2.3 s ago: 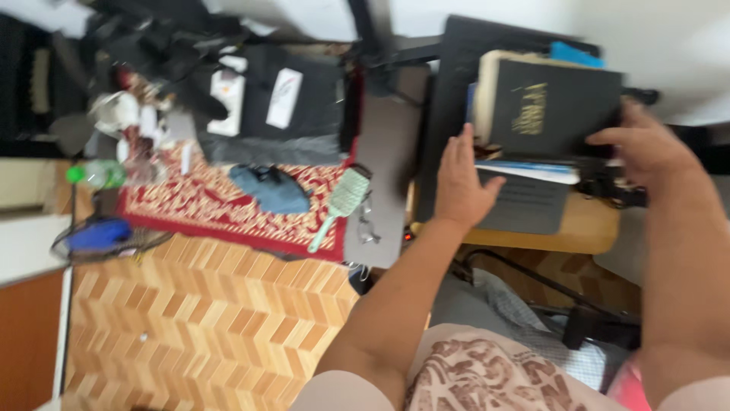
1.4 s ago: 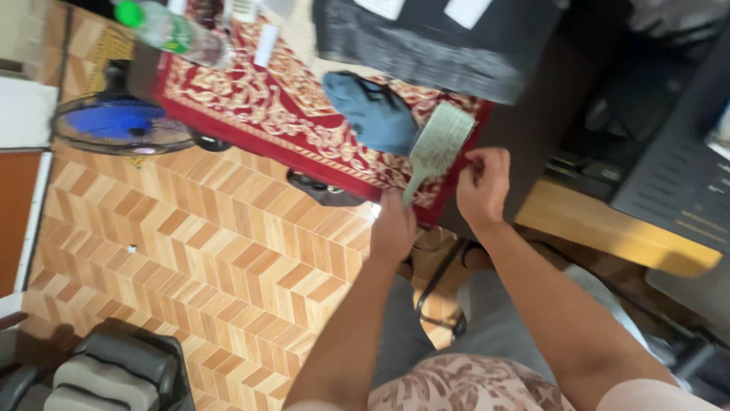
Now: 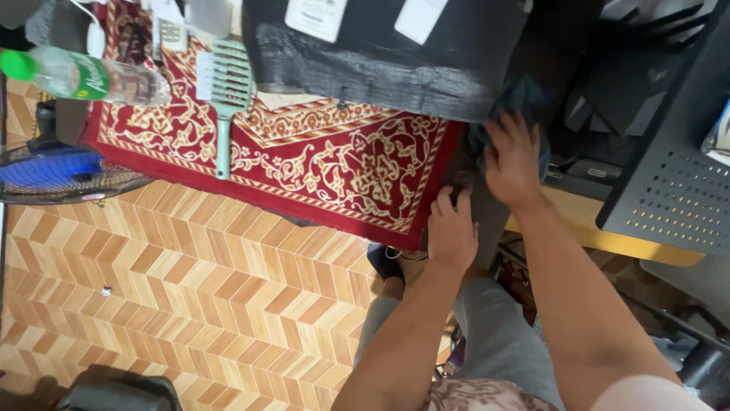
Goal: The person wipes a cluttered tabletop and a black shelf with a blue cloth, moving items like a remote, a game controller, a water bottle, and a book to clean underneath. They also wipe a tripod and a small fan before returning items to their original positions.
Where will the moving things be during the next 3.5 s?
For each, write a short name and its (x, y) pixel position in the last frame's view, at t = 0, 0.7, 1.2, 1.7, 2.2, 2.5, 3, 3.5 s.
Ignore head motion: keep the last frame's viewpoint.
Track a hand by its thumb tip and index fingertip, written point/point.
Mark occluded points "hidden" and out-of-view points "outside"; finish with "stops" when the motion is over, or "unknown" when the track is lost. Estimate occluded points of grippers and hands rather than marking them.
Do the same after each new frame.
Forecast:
blue cloth: (516, 120) (499, 158) (528, 84) (468, 224) (529, 56) (515, 61) (495, 101) (389, 221)
dark-framed eyeglasses: (460, 186) (266, 141) (183, 83) (204, 108) stops
left hand: (475, 225)/(466, 190) (289, 183)/(279, 161) (193, 118)/(186, 94) (429, 222)/(379, 188) (415, 218)/(397, 189) (433, 205)/(413, 181) (398, 163)/(382, 157) (408, 145)/(394, 123)
right hand: (491, 148)/(488, 120) (480, 207)/(482, 178) (481, 126)/(491, 99) (477, 251)/(472, 230) (504, 102)/(518, 67) (502, 86)/(521, 50) (465, 152)/(489, 118) (403, 260)/(384, 226)

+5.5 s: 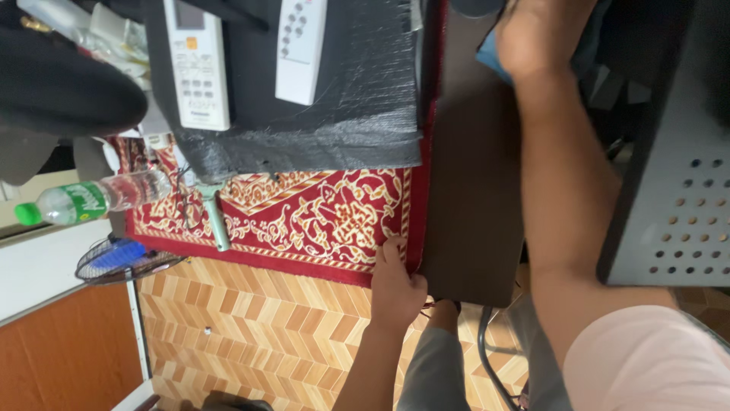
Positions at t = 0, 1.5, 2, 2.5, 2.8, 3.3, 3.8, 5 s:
left hand: (413, 275)/(401, 239) (422, 360)/(400, 327) (425, 361)/(405, 330) (423, 358)/(400, 329) (128, 272)/outside unknown

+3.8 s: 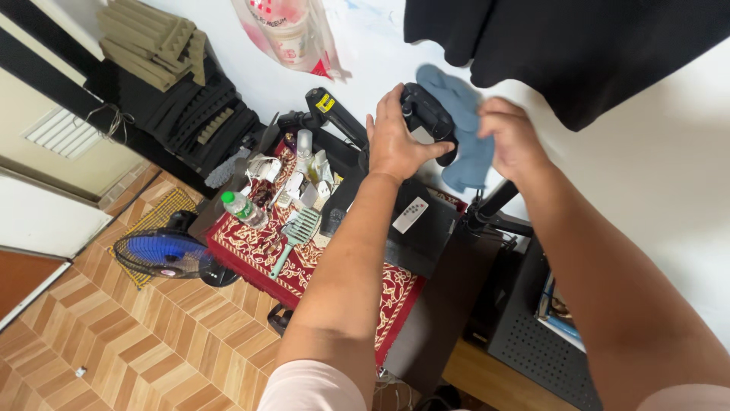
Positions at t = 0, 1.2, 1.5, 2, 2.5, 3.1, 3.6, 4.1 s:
blue cloth: (465, 128) (618, 192) (589, 228) (516, 239) (524, 244) (524, 244) (490, 267) (482, 291)
black wrapped box: (405, 226) (405, 226) (405, 226) (405, 226) (418, 225) stops
left hand: (450, 153)/(398, 86) (472, 139)/(424, 69) (473, 142)/(427, 60) (401, 230)/(355, 204) (401, 239)/(369, 199) (400, 241)/(374, 199) (389, 288)/(361, 253) (382, 368)/(363, 328)
right hand: (479, 127)/(487, 125) (600, 183)/(607, 170) (517, 225)/(517, 215) (479, 265)/(488, 253) (452, 255)/(458, 280) (447, 277)/(446, 290) (487, 266)/(506, 254) (418, 333)/(427, 308)

